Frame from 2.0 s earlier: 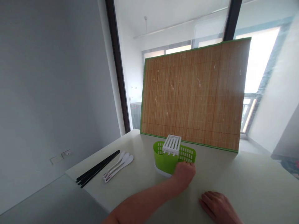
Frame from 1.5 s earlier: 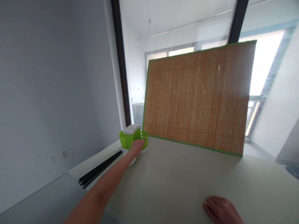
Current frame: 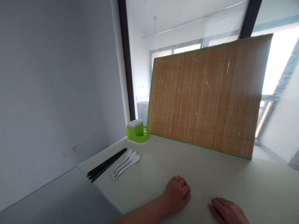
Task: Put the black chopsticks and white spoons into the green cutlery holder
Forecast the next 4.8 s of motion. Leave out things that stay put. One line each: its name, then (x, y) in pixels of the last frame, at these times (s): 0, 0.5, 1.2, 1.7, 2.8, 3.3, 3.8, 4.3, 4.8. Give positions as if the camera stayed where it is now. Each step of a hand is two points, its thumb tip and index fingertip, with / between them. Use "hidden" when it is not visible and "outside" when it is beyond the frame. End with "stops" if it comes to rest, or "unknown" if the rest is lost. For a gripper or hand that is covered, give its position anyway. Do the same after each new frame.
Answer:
bunch of black chopsticks: (107, 164) (107, 164) (107, 164) (107, 164) (107, 164) (107, 164) (107, 164) (108, 164) (118, 167)
bunch of white spoons: (127, 163) (127, 163) (129, 161) (133, 162) (212, 204) (218, 207) (217, 212) (207, 192) (207, 192)
left hand: (191, 199)/(190, 193) (182, 182)/(182, 179) (124, 169)/(124, 164) (126, 168)/(130, 163) (194, 213)/(201, 204) unknown
right hand: (211, 206)/(214, 212) (211, 206)/(214, 212) (211, 207)/(214, 212) (210, 205)/(213, 211) (214, 199)/(211, 196) (215, 197)/(214, 199) (216, 197)/(217, 203) (204, 215)/(195, 204) (204, 218)/(202, 216)

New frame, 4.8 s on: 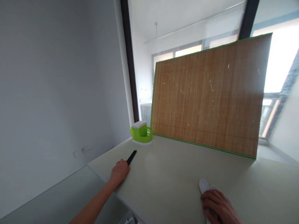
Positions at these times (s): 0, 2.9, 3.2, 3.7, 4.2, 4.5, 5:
green cutlery holder: (141, 134) (161, 143) (187, 151) (195, 155) stops
bunch of black chopsticks: (125, 165) (202, 202) (202, 202) (202, 202) (202, 206) (202, 206) hidden
left hand: (128, 165)/(126, 166) (177, 150)/(175, 146) (202, 160)/(202, 162) (215, 167)/(216, 166) (201, 193)/(198, 198) (200, 196)/(199, 197) (190, 198)/(192, 192)
right hand: (206, 213)/(205, 212) (206, 214)/(199, 202) (206, 213)/(199, 201) (206, 212)/(199, 200) (206, 208)/(204, 204) stops

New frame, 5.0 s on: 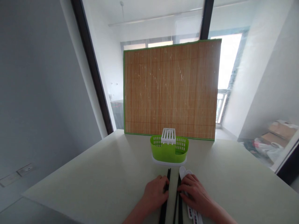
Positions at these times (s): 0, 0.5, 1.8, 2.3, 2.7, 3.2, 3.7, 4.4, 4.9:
pair of black chopsticks: (166, 194) (157, 181) (165, 181) (170, 186) (171, 189) (161, 172) (161, 164) (167, 168) (150, 123)
left hand: (167, 191)/(169, 185) (154, 183)/(157, 184) (163, 185)/(165, 185) (165, 188)/(167, 187) (168, 193)/(169, 189) (164, 163)/(164, 163) (163, 163)/(164, 162) (169, 168)/(170, 165) (151, 122)/(150, 120)
right hand: (182, 195)/(178, 193) (181, 195)/(179, 194) (182, 193)/(180, 193) (183, 192)/(181, 192) (184, 190)/(182, 191) (183, 188)/(179, 184) (173, 193)/(173, 193) (167, 181)/(169, 186) (170, 182)/(169, 186)

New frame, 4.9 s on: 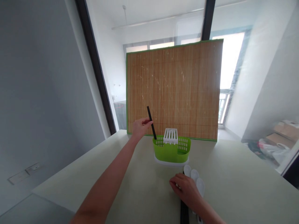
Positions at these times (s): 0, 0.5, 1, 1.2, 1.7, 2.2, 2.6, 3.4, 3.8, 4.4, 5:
pair of black chopsticks: (152, 123) (165, 130) stops
pair of black chopsticks: hidden hidden hidden hidden (171, 197) (163, 191) (180, 199) (162, 184) (160, 189) (171, 174) (169, 171)
left hand: (153, 122)/(152, 120) (167, 134)/(166, 133) (160, 135)/(159, 130) (166, 167)/(167, 164) (168, 199)/(169, 195) (162, 193)/(165, 189) (182, 207)/(180, 199) (155, 187)/(159, 188) (155, 191)/(159, 191) (172, 182)/(172, 182) (170, 171)/(171, 170)
right hand: (173, 182)/(171, 186) (172, 186)/(173, 190) (176, 180)/(175, 184) (180, 174)/(178, 176) (179, 176)/(178, 178) (178, 178)/(176, 180) (176, 181)/(174, 184) (175, 186)/(174, 189) (176, 187)/(174, 190) (170, 190)/(169, 194) (171, 192)/(172, 193)

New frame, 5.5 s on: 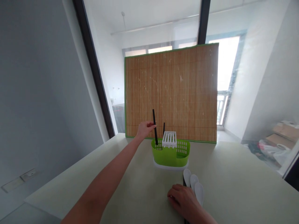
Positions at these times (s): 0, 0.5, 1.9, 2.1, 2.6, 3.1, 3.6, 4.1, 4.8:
pair of black chopsticks: (155, 127) (161, 135) stops
pair of black chopsticks: (185, 183) (185, 183) (165, 200) (157, 198) (174, 181) (171, 187) (169, 188) (151, 127) (160, 135)
left hand: (157, 125)/(155, 124) (162, 134)/(160, 137) unknown
right hand: (172, 198)/(170, 200) (172, 198)/(172, 201) (179, 180)/(176, 179) (176, 185)/(173, 186) (172, 189)/(169, 190) (172, 194)/(170, 195) (170, 196)/(171, 200) (173, 193)/(169, 192) (172, 195)/(168, 195)

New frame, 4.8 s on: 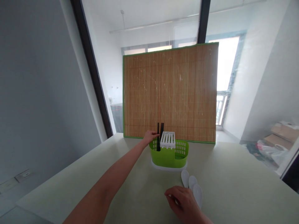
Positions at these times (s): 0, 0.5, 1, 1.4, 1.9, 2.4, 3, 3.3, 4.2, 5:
white spoon: hidden hidden (187, 192) (186, 185) (181, 189) (172, 175) (154, 139) (156, 141) stops
white spoon: hidden hidden (197, 212) (197, 212) hidden hidden hidden hidden (194, 196) (184, 186)
left hand: (161, 134)/(159, 137) (155, 132)/(156, 132) (169, 171)/(172, 170) (168, 172)/(170, 170) (172, 179)/(173, 172) (167, 166)/(168, 164) (153, 131)/(152, 132) (156, 135)/(154, 137) (159, 164)/(160, 164) (166, 176)/(167, 172)
right hand: (170, 197)/(165, 198) (178, 183)/(176, 185) (185, 176)/(188, 179) (184, 170)/(183, 171) (183, 180)/(181, 179) (183, 183)/(180, 179) (182, 183)/(177, 181) (182, 183)/(177, 180) (191, 178)/(191, 180) (188, 178)/(185, 174)

